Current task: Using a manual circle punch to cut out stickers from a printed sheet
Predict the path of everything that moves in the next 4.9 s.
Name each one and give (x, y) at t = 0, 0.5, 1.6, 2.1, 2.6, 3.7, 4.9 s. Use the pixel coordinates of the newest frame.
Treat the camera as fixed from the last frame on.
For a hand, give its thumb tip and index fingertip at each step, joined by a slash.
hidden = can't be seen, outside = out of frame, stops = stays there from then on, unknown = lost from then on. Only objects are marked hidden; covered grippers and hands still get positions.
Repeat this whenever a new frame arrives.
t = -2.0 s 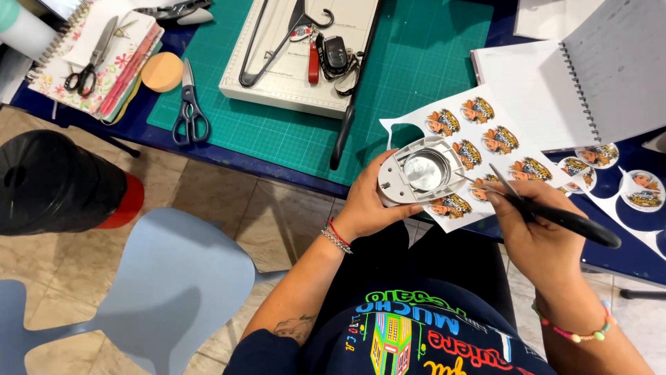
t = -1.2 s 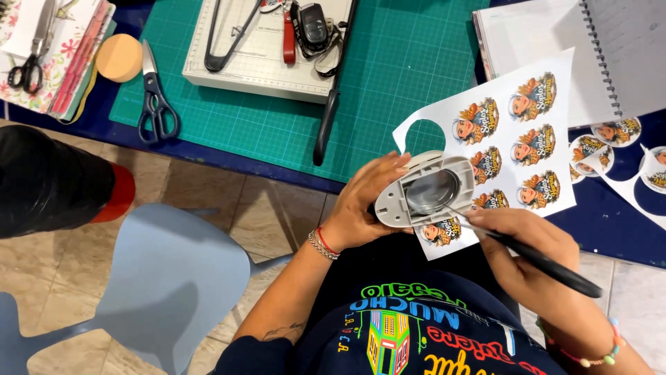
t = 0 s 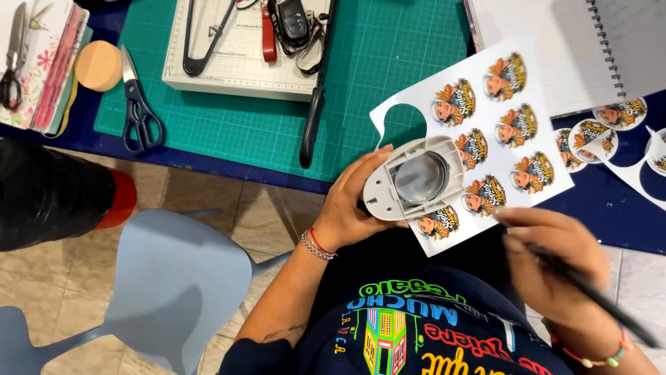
grey and white circle punch: (414, 180) (406, 161) (420, 174) (422, 184) (416, 177) (419, 172) (429, 180)
printed sticker sheet: (473, 146) (463, 134) (469, 137) (473, 143) (453, 130) (459, 121) (466, 134)
large black-handled scissors: (567, 273) (555, 300) outside outside (518, 231) (515, 174) (455, 274)
left hand: (405, 226)/(385, 155) (406, 203)/(364, 149) (428, 220)/(452, 220) (421, 227)/(416, 193) (424, 220)/(407, 187) (420, 199)/(404, 171) (446, 227)/(420, 195)
right hand: (511, 238)/(514, 241) (521, 285)/(516, 263) outside/(505, 295) outside/(484, 299) (478, 248)/(497, 229) (468, 179)/(496, 172) (448, 297)/(438, 282)

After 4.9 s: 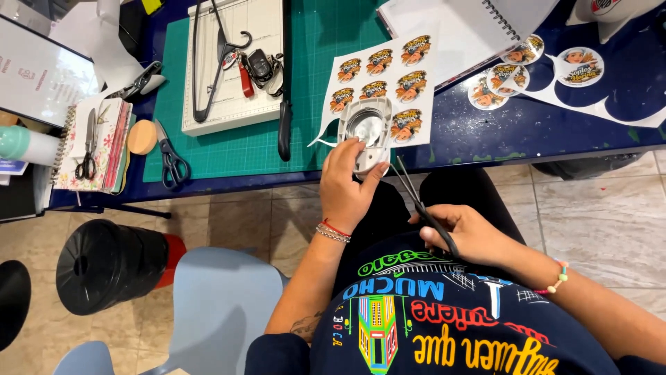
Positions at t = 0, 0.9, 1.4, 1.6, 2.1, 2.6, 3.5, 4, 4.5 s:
grey and white circle punch: (364, 133) (372, 137) (372, 137) (372, 137) (371, 142) (372, 140) (369, 147) (372, 146) (376, 138)
printed sticker sheet: (377, 92) (380, 96) (381, 94) (380, 94) (376, 99) (384, 100) (375, 102) (382, 104) (405, 105)
large black-handled scissors: (424, 211) (428, 198) (424, 198) (425, 198) (424, 204) stops
left hand: (388, 165)/(363, 147) (398, 170)/(371, 151) (399, 172)/(373, 153) (399, 174)/(374, 155) (399, 177)/(374, 158) (397, 175)/(372, 154) (398, 182)/(372, 164) (398, 185)/(375, 164) (382, 180)/(371, 151)
right hand: (420, 230)/(414, 224) (429, 209)/(418, 213) (425, 203)/(411, 213) (422, 205)/(412, 215) (415, 217)/(414, 218) (420, 215)/(415, 220) (427, 210)/(406, 222) (413, 224)/(407, 230) (413, 228)/(413, 231)

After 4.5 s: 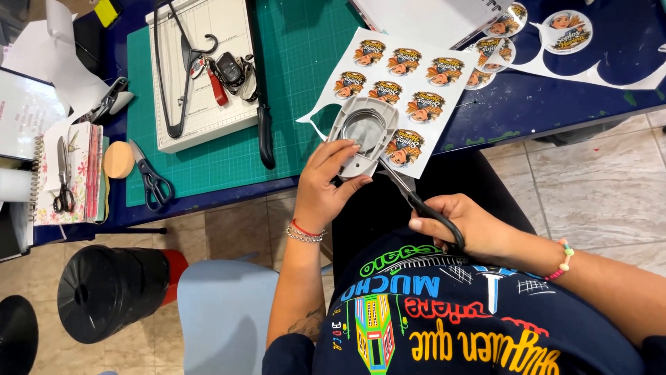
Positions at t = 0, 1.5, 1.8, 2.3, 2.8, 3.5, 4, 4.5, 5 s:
grey and white circle punch: (362, 134) (346, 130) (328, 141) (335, 142) (324, 136) (323, 135) (329, 133) (332, 129) (344, 136)
printed sticker sheet: (388, 96) (368, 86) (341, 96) (343, 99) (345, 93) (335, 91) (334, 88) (341, 87) (353, 90)
large black-handled scissors: (417, 202) (455, 193) (452, 122) (414, 111) stops
left hand: (373, 178)/(358, 149) (359, 169)/(343, 147) (348, 173)/(327, 155) (362, 175)/(337, 157) (336, 166)/(323, 146) (331, 157)/(317, 142) (352, 160)/(329, 144) (345, 156)/(329, 140) (367, 168)/(345, 151)
right hand: (412, 223)/(412, 226) (461, 230)/(460, 197) (462, 150)/(472, 117) (406, 115)/(406, 138) (380, 132)/(385, 133) (358, 139)/(361, 138) (361, 137)/(367, 136) (357, 131)/(360, 134) (385, 127)/(375, 142)

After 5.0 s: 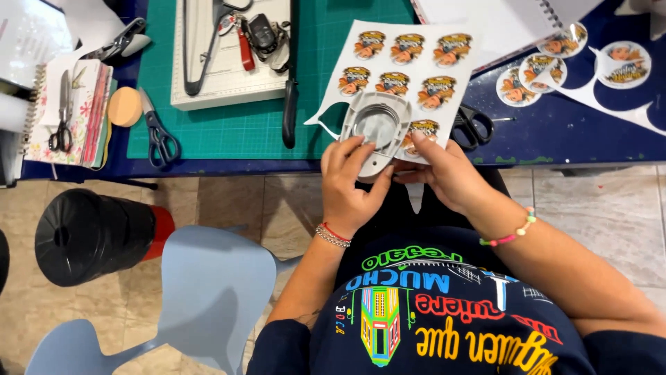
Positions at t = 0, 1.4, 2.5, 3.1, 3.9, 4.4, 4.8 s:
grey and white circle punch: (375, 131) (362, 120) (364, 141) (370, 152) (361, 172) (389, 239) (405, 265)
printed sticker sheet: (393, 85) (398, 90) (387, 99) (382, 90) (374, 116) (402, 185) (405, 204)
left hand: (391, 170)/(372, 148) (360, 150)/(354, 133) (378, 174)/(359, 155) (362, 176)/(369, 171) (369, 192)/(353, 126) (390, 250)/(390, 192) (390, 264)/(392, 214)
right hand: (418, 130)/(403, 144) (392, 127)/(385, 125) (411, 199)/(411, 207) (391, 136)/(402, 114) (377, 150)/(374, 143) (400, 216)/(396, 210) (406, 239)/(403, 225)

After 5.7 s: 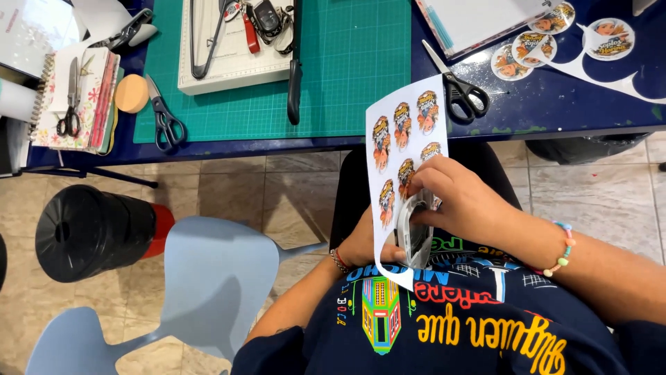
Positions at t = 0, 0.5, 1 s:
grey and white circle punch: (414, 229) (400, 217) (385, 226)
printed sticker sheet: (404, 172) (412, 162) (373, 157)
left hand: (407, 258)/(404, 181) (373, 231)/(379, 170) (365, 211)/(353, 192)
right hand: (410, 220)/(414, 190) (404, 211)/(412, 174) (389, 213)/(389, 184)

